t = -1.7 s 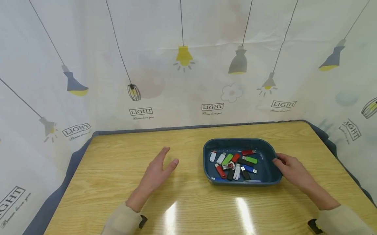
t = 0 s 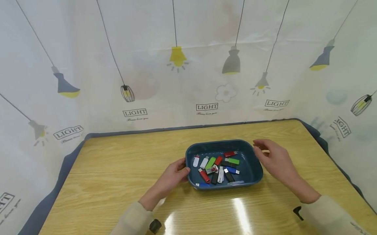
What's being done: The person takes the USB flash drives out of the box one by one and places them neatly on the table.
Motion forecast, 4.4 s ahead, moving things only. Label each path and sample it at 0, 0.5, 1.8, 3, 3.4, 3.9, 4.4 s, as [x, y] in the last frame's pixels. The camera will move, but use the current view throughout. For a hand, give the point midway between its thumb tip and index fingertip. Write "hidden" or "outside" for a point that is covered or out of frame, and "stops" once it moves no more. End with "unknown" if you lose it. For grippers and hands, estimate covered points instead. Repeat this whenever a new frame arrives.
black USB flash drive: [229, 176] [229, 176] [227, 173] [244, 158] [257, 156] [271, 158] [270, 158]
right hand: [250, 144] [229, 161] [227, 173] [238, 159] [252, 157] [265, 158] [266, 159]

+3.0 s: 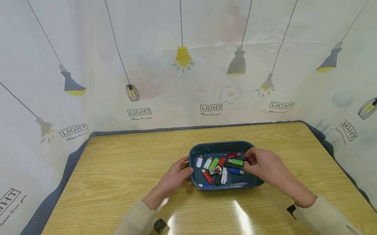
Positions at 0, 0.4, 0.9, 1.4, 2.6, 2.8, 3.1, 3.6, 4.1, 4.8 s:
black USB flash drive: [248, 160] [261, 158] [276, 160] [274, 161] [272, 161] [272, 162] [273, 166] stops
right hand: [242, 160] [256, 159] [270, 160] [270, 161] [271, 165] [271, 165] [270, 160] [256, 149] [233, 158] [222, 175]

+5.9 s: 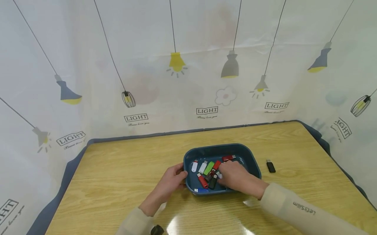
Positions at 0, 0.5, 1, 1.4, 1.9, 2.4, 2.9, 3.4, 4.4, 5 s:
white USB flash drive: [219, 175] [220, 173] [223, 169] [231, 162] [250, 157] [265, 155] [276, 155] [279, 162] [279, 166] [280, 167]
right hand: [220, 177] [220, 175] [222, 169] [228, 161] [245, 156] [261, 153] [271, 153] [275, 158] [274, 164] [276, 163]

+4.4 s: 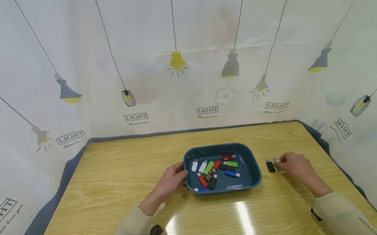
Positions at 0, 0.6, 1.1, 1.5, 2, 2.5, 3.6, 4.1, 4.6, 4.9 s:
right hand: [274, 163] [276, 163] [265, 149] [246, 148] [220, 157] [212, 161] [214, 167] [214, 168] [213, 164] [215, 163]

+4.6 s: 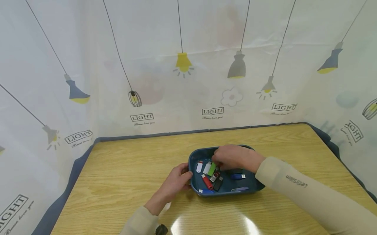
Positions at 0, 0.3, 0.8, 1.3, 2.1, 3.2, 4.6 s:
red USB flash drive: [220, 164] [222, 163] [230, 158] [242, 154] [287, 159] [297, 169] [296, 168]
right hand: [218, 166] [220, 165] [225, 162] [237, 156] [277, 156] [291, 165] [283, 153]

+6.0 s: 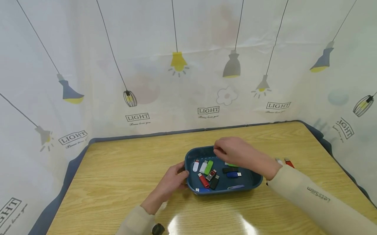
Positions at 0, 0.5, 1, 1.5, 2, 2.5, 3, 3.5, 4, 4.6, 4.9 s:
green USB flash drive: [209, 167] [209, 167] [208, 170] [208, 171] [208, 170] [207, 171] [213, 167] [218, 162] [233, 158] [265, 148] [279, 149]
right hand: [215, 151] [205, 159] [208, 166] [208, 168] [207, 167] [207, 167] [212, 165] [219, 162] [232, 158] [263, 151] [276, 151]

